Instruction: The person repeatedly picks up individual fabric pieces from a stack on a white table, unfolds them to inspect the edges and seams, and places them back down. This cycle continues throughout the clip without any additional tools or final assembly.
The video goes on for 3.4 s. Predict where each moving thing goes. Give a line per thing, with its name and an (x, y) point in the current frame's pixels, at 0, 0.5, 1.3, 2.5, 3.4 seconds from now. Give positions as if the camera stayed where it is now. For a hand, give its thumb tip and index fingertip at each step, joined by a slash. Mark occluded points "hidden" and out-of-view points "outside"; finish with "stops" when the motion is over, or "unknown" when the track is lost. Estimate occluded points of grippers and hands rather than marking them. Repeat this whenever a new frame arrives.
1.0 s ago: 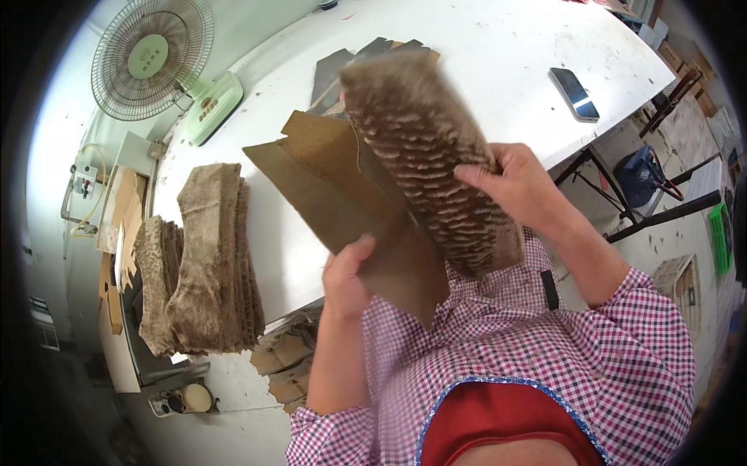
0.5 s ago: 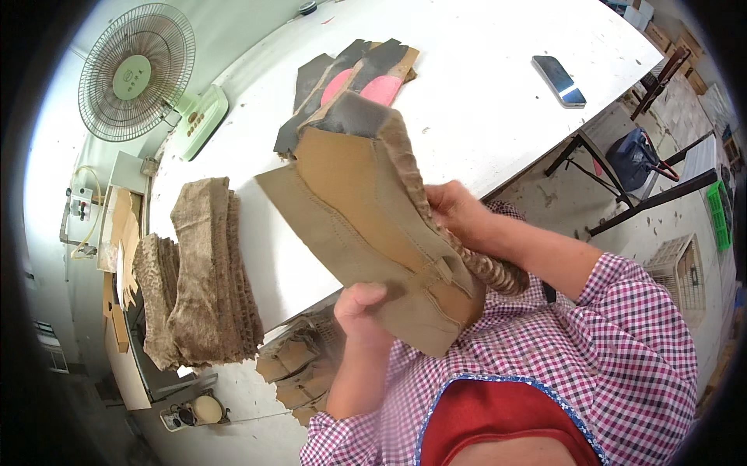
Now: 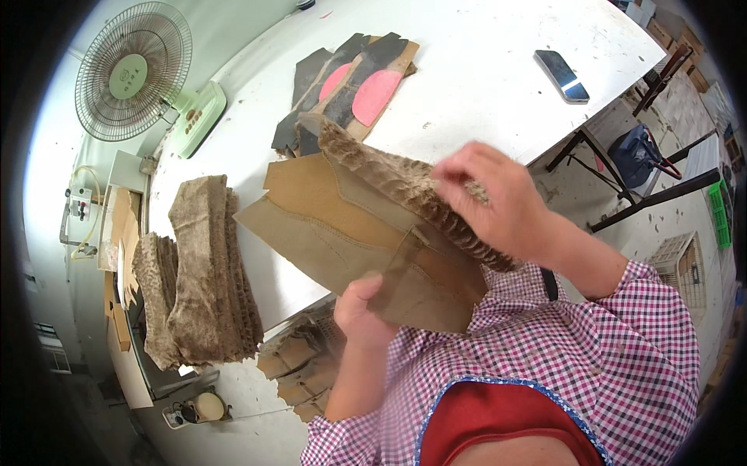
brown leather boot upper with fur trim: (373, 227) (363, 226) (372, 244) (406, 269) (393, 267)
left hand: (367, 282)/(379, 234) (377, 291)/(386, 240) (312, 272)/(327, 225) (368, 295)/(381, 247) (320, 291)/(332, 245)
right hand: (441, 190)/(442, 174) (440, 236)/(439, 224) (452, 246)/(453, 240) (386, 225)/(382, 228) (493, 194)/(491, 176)

